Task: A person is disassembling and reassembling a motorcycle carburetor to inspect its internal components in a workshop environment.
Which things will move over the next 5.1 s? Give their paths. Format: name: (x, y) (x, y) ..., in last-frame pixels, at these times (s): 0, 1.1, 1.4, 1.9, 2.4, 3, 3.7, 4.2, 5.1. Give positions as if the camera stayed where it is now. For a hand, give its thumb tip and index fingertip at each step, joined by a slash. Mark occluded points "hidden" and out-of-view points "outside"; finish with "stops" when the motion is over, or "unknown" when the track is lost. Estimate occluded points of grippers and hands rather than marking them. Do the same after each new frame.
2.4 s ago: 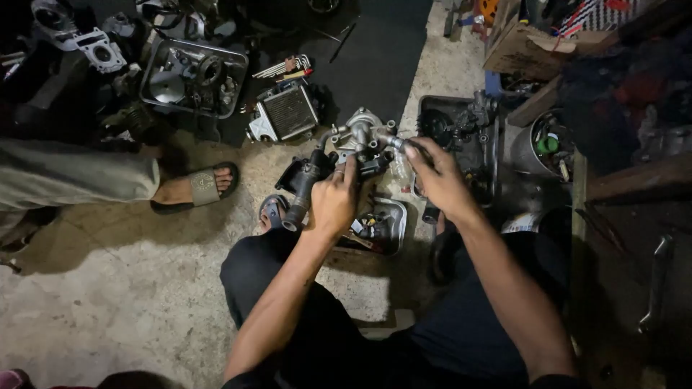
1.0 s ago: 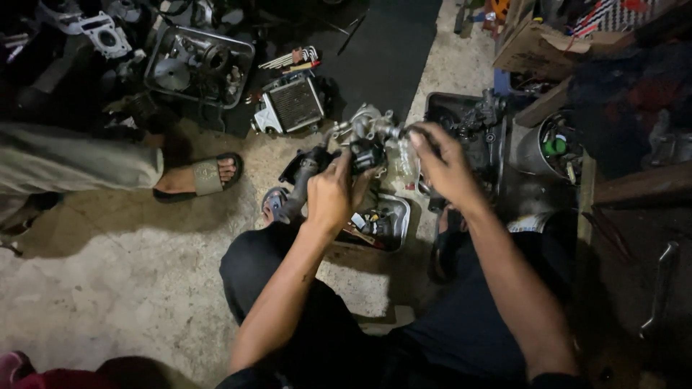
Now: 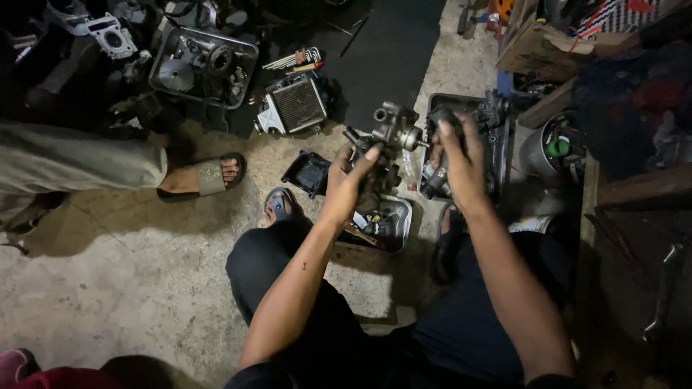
metal water pump assembly: (391, 130) (409, 139) (419, 149) (413, 166) (384, 143) (357, 133) stops
curved black rubber hose with clamp: (439, 146) (447, 147) (453, 154) (444, 155) (444, 152) (434, 164) (433, 166) (430, 169) (430, 181)
left hand: (375, 153)/(367, 144) (332, 137)/(398, 150) (346, 136)/(408, 176) (378, 167)/(413, 174) (393, 167)/(397, 160) (398, 167)/(379, 152) (366, 138)/(357, 142) (380, 151)/(376, 154) (387, 154)/(370, 165)
right hand: (445, 124)/(441, 116) (436, 138)/(439, 124) (434, 142)/(438, 122) (428, 136)/(420, 128) (429, 139)/(433, 117) (411, 162)/(411, 143) (411, 155)/(410, 141) (412, 158)/(410, 145) (422, 153)/(408, 152)

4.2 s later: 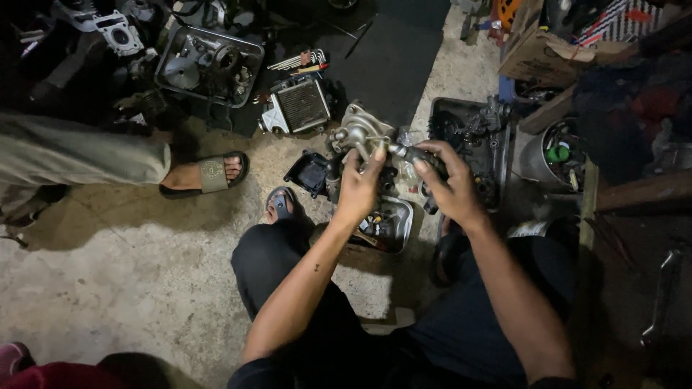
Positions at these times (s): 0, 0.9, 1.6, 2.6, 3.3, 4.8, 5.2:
metal water pump assembly: (361, 132) (362, 129) (364, 131) (354, 137) (352, 139) (345, 144) (347, 143)
curved black rubber hose with clamp: (436, 171) (435, 183) (432, 183) (432, 175) (424, 178) (417, 185) (422, 192)
left hand: (387, 152)/(382, 155) (395, 154)/(376, 166) (387, 149)/(373, 159) (376, 152)/(374, 150) (369, 143)/(368, 159) (378, 138)/(366, 151) (384, 136)/(369, 147)
right hand: (418, 160)/(416, 147) (428, 155)/(414, 154) (424, 143)/(412, 159) (415, 163)/(409, 151) (414, 159)/(403, 155) (406, 163)/(393, 163) (411, 157)/(397, 160)

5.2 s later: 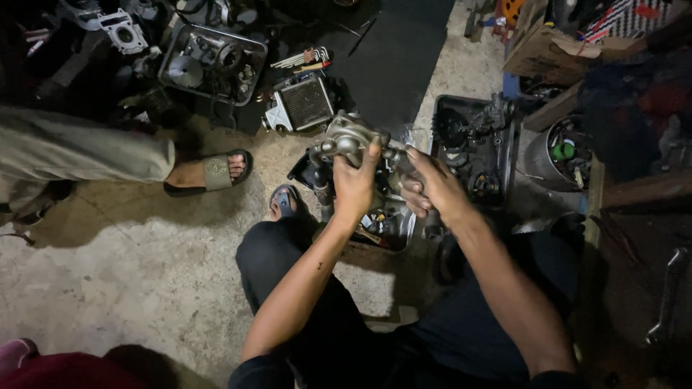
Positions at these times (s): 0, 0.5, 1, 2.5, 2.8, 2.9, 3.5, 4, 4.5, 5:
metal water pump assembly: (349, 140) (351, 138) (351, 141) (355, 145) (355, 146) (357, 146) (364, 142) (345, 132) stops
curved black rubber hose with clamp: (424, 189) (426, 183) (424, 181) (429, 180) (429, 183) (431, 184) (431, 187) (447, 172) (416, 181) (412, 183)
left hand: (386, 132)/(371, 144) (391, 128)/(376, 145) (388, 136)/(370, 148) (396, 148)/(371, 153) (403, 143)/(375, 151) (408, 151)/(379, 161) (407, 146)/(387, 176) (374, 121)/(362, 131) (368, 120)/(356, 140) (370, 129)/(368, 165)
right hand: (413, 154)/(399, 157) (414, 150)/(405, 170) (406, 158)/(404, 151) (406, 169)/(408, 156) (410, 156)/(405, 165) (413, 146)/(412, 179) (420, 140)/(413, 148) (424, 162)/(426, 151) (396, 178)/(393, 166) (391, 181)/(393, 167)

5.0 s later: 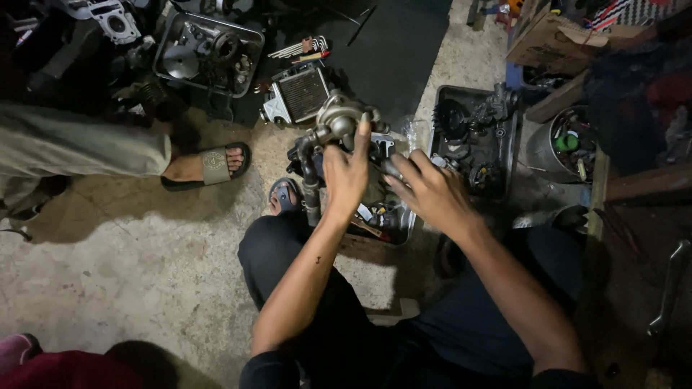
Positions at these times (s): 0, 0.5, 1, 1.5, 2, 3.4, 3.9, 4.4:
metal water pump assembly: (343, 121) (348, 125) (357, 133) (356, 125) (368, 139) (356, 121) (358, 120) (350, 118)
left hand: (371, 121)/(369, 158) (377, 124)/(377, 167) (383, 152)/(368, 153) (394, 134)/(383, 172) (405, 150)/(398, 170) (373, 128)/(370, 159) (379, 145)/(376, 134) (360, 134)/(368, 123)
right hand: (392, 174)/(395, 160) (391, 166)/(388, 159) (398, 154)/(396, 175) (390, 170)/(397, 168) (396, 158)/(391, 179) (397, 182)/(403, 161) (411, 150)/(392, 163) (391, 156)/(391, 184)

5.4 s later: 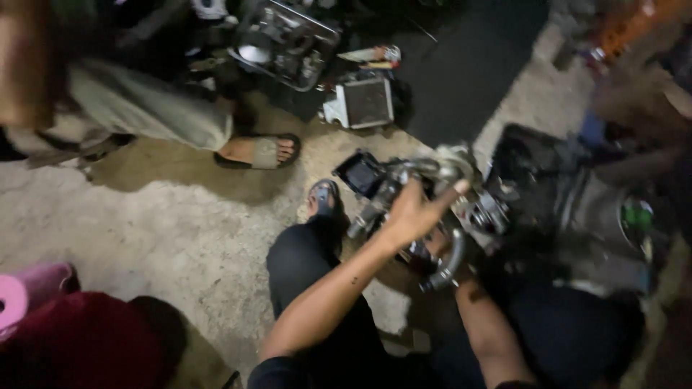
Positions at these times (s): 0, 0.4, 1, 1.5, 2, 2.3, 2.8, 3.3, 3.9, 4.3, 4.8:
metal water pump assembly: (450, 171) (438, 164) (445, 176) (444, 168) (443, 171) (440, 166) (430, 159) (430, 159) (430, 161) (439, 170) (438, 168)
curved black rubber hose with clamp: (457, 251) (446, 247) (447, 259) (450, 236) (432, 258) (428, 256) (424, 252) (422, 252) (424, 253) (444, 260) (445, 259)
curved black rubber hose with clamp: hidden hidden hidden (479, 194) (496, 201) (503, 191) (497, 216) (526, 216) (520, 233) (504, 223) (505, 219)
left hand: (480, 185)/(450, 190) (470, 177)/(452, 180) (470, 182)/(455, 191) (465, 163)/(445, 172) (472, 162)/(454, 175) (456, 162)/(448, 175) (432, 153)/(431, 162) (430, 150)/(431, 153) (428, 154)/(429, 163) (452, 160)/(443, 176) (455, 161)/(449, 184)
right hand: (427, 177)/(424, 186) (391, 175)/(392, 180) (402, 176)/(406, 175) (469, 201)/(474, 196) (483, 220)/(489, 191) (509, 206)/(514, 185) (501, 217)/(504, 194) (557, 200)/(529, 178) (553, 189)/(511, 188) (489, 216)/(500, 188) (478, 219)/(489, 196)

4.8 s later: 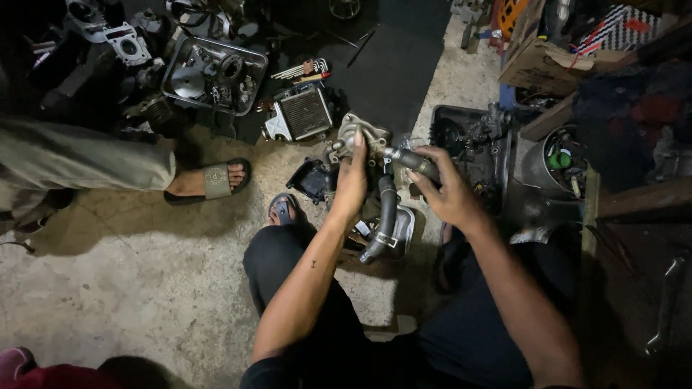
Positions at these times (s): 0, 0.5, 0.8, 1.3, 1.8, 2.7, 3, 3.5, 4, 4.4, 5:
metal water pump assembly: (359, 139) (358, 138) (355, 137) (358, 140) (360, 141) (352, 131) (351, 134) (352, 123) (336, 132) (348, 131) (339, 130)
curved black rubber hose with clamp: (387, 219) (391, 221) (395, 218) (394, 220) (402, 220) (381, 212) (389, 210) (414, 195) (374, 172) (346, 184) (388, 189)
curved black rubber hose with clamp: (429, 171) (425, 171) (423, 171) (419, 167) (420, 167) (421, 159) (417, 155) (410, 142) (399, 127) (396, 139) (405, 133)
left hand: (367, 126)/(375, 153) (382, 135)/(377, 161) (372, 136)/(368, 168) (380, 142)/(375, 168) (387, 139)/(378, 166) (375, 116)/(375, 145) (378, 124)/(376, 147) (375, 127)/(359, 133) (335, 124)/(361, 137) (382, 152)/(343, 113) (369, 129)/(369, 139)
right hand: (408, 177)/(411, 154) (407, 173)/(410, 153) (411, 153)/(402, 152) (401, 169)/(403, 147) (403, 160)/(405, 148) (408, 164)/(411, 140) (414, 158)/(407, 157) (421, 144)/(416, 136) (421, 147)/(416, 130) (400, 171)/(394, 154) (394, 199)/(424, 123)

